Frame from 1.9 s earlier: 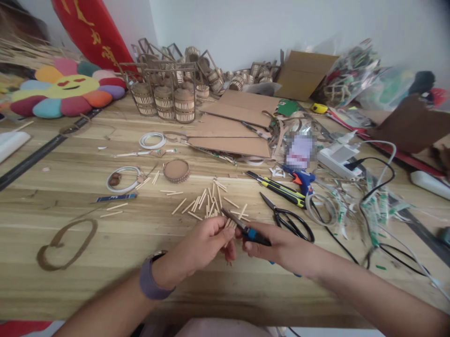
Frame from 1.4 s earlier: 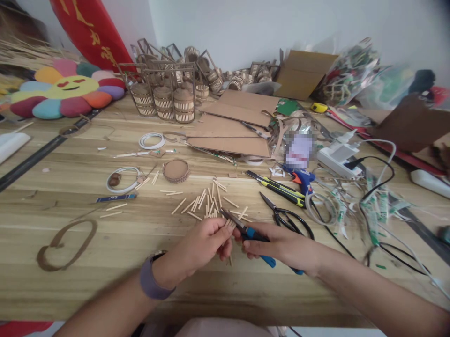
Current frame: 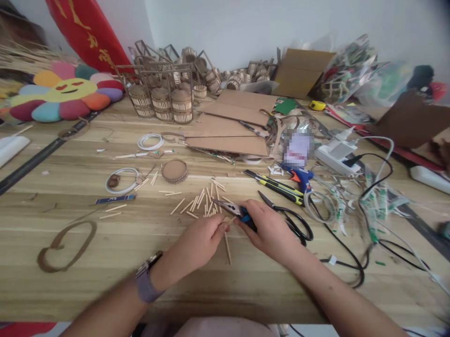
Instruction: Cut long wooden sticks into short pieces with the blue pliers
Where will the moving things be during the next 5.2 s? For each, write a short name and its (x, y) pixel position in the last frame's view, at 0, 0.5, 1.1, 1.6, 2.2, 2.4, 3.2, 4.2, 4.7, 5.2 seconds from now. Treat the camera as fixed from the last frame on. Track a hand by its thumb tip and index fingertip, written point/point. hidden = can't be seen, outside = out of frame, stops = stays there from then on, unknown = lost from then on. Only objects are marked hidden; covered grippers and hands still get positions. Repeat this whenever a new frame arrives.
blue-handled pliers: (243, 214) (248, 212) (241, 219) (243, 215) (228, 208) (222, 208) (253, 192) (241, 204) (235, 210) (254, 231)
long wooden stick: (227, 245) (227, 245) (227, 245) (227, 245) (227, 245) (232, 240) (245, 200) (215, 188) (212, 181) (237, 196)
small bunch of short wooden sticks: (226, 222) (229, 222) (227, 224) (225, 227) (211, 210) (211, 214) (217, 217) hidden hidden (227, 221)
left hand: (227, 223)/(227, 232) (230, 224)/(226, 238) (240, 223)/(232, 237) (240, 221)/(234, 232) (212, 206)/(208, 222) (215, 212)/(211, 226) (216, 209)/(219, 204) (225, 206)/(227, 217) (226, 207)/(225, 217) (236, 223)/(239, 237)
right hand: (239, 219)/(237, 214) (240, 217)/(243, 220) (236, 228)/(233, 213) (233, 225)/(232, 207) (228, 219)/(225, 200) (228, 216)/(224, 194) (246, 200)/(242, 195) (220, 221)/(229, 194) (221, 223)/(225, 202) (250, 242)/(246, 243)

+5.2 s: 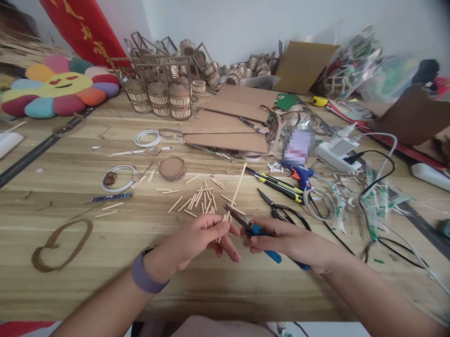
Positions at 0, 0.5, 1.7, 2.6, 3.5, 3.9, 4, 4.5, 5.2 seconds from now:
blue-handled pliers: (253, 229) (246, 232) (244, 234) (245, 232) (259, 205) (240, 209) (240, 212) (258, 211) (241, 227)
long wooden stick: (236, 195) (239, 202) (243, 201) (243, 201) (238, 189) (250, 202) (255, 203) (251, 210) (247, 204)
left hand: (235, 222)/(237, 236) (237, 228)/(242, 243) (240, 230)/(239, 245) (237, 222)/(236, 238) (225, 213)/(224, 228) (221, 224)/(222, 232) (221, 224)/(222, 232) (226, 214)/(223, 231) (236, 227)/(232, 244)
right hand: (249, 242)/(244, 242) (240, 245)/(243, 248) (240, 250)/(247, 246) (242, 249)/(239, 241) (249, 210)/(248, 204) (234, 212)/(237, 208) (234, 214)/(237, 212) (242, 219)/(246, 219) (236, 231)/(222, 206)

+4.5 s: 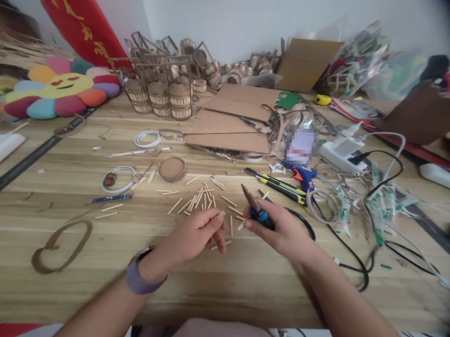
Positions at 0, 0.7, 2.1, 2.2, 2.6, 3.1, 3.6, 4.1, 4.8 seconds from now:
blue-handled pliers: (259, 213) (242, 230) (258, 233) (254, 232) (246, 232) stops
long wooden stick: (252, 213) (248, 207) (231, 195) (238, 199) (240, 206) stops
small bunch of short wooden sticks: (221, 216) (227, 230) (222, 216) (226, 220) stops
left hand: (226, 216)/(223, 234) (236, 230)/(232, 247) (229, 215)/(230, 231) (233, 220)/(235, 235) (237, 223)/(239, 240) (237, 225)/(239, 240) (237, 225)/(238, 240) (238, 225)/(236, 241) (231, 221)/(233, 236)
right hand: (243, 221)/(246, 221) (237, 233)/(222, 208) (250, 245)/(249, 250) (246, 244)/(247, 251) (237, 247)/(235, 250) (236, 250)/(232, 252) (238, 250)/(235, 249) (238, 246)/(241, 247) (238, 247)/(234, 244)

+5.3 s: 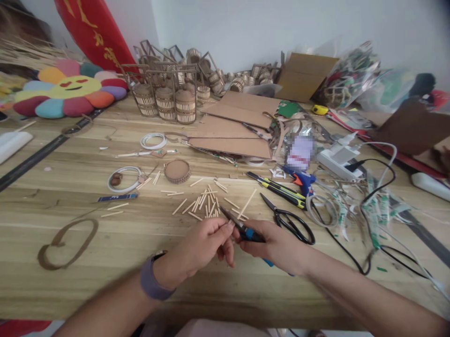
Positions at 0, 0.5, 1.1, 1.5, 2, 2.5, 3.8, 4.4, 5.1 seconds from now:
blue-handled pliers: (248, 234) (270, 204) (243, 218) (267, 214) (248, 230) (248, 224) (236, 236) (252, 220) (247, 226)
long wooden stick: (245, 206) (235, 207) (235, 221) (252, 229) (234, 228) (226, 218) (222, 195) (224, 199) (238, 208)
small bunch of short wooden sticks: (230, 224) (226, 217) (229, 218) (231, 219) (231, 227) (222, 217) (217, 206) (217, 206) (227, 218)
left hand: (238, 222)/(237, 239) (229, 215)/(228, 231) (226, 228)/(225, 238) (235, 220)/(233, 238) (241, 228)/(239, 243) (238, 218)/(234, 229) (225, 206)/(225, 218) (224, 206)/(228, 219) (236, 218)/(237, 238)
right hand: (242, 245)/(242, 244) (256, 209)/(256, 205) (239, 219)/(243, 220) (250, 222)/(254, 225) (241, 236)/(232, 217) (230, 234)/(236, 201) (234, 240)/(222, 235) (250, 234)/(244, 233) (247, 246)/(235, 233)

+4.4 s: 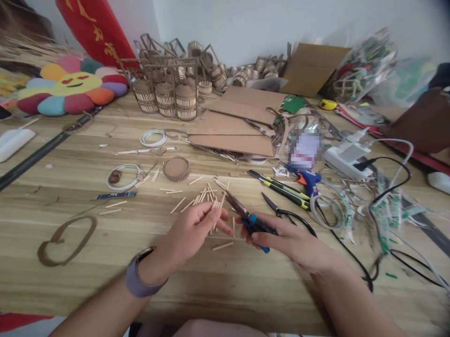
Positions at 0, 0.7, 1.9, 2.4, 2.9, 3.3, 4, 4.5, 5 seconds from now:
blue-handled pliers: (252, 221) (246, 227) (244, 226) (244, 227) (243, 228) (269, 204) (242, 217) (239, 217) (263, 212)
long wooden stick: (223, 198) (237, 208) (237, 207) (237, 208) (238, 208) (235, 208) (230, 226) (230, 225) (249, 240)
small bunch of short wooden sticks: (216, 206) (225, 218) (223, 215) (224, 217) (223, 217) (222, 215) hidden hidden (223, 213)
left hand: (222, 206)/(227, 219) (234, 219)/(236, 239) (231, 217)/(229, 232) (230, 217)/(234, 232) (229, 218)/(231, 233) (227, 218)/(226, 233) (222, 231)/(220, 240) (221, 230)/(219, 240) (230, 220)/(227, 238)
right hand: (249, 236)/(243, 234) (246, 248)/(234, 234) (241, 242)/(231, 232) (245, 246)/(236, 239) (242, 241)/(232, 231) (252, 213)/(249, 199) (242, 223)/(238, 216) (242, 222)/(237, 218) (248, 232)/(251, 230)

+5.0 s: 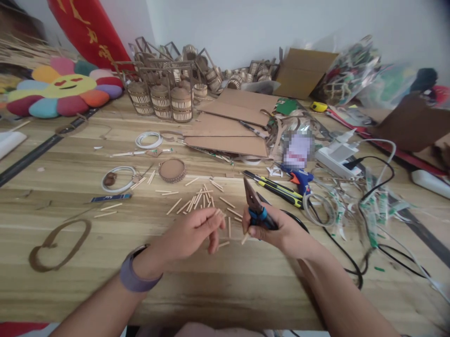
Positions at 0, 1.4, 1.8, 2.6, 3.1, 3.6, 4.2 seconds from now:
blue-handled pliers: (258, 212) (253, 201) (239, 210) (246, 196) (220, 160) (246, 173) (240, 214)
small bunch of short wooden sticks: (219, 213) (207, 206) stops
short wooden stick piece: (222, 244) (222, 244) (239, 265) (227, 229) hidden hidden hidden
pair of long wooden chopsticks: hidden hidden hidden (215, 156) (211, 156) (217, 161) (198, 197)
clear and green chopstick wrapper: hidden hidden hidden (217, 157) (213, 157) (220, 163) (203, 202)
left hand: (226, 219)/(223, 238) (207, 202)/(212, 198) (238, 263)/(225, 271) (222, 224)/(220, 234) (229, 231)/(225, 239) (225, 225)/(229, 230) (182, 182)/(190, 186)
right hand: (243, 232)/(246, 229) (249, 209)/(248, 207) (246, 221)/(239, 214) (246, 201)/(244, 197) (223, 167)/(224, 159) (248, 180)/(245, 178) (234, 225)/(233, 224)

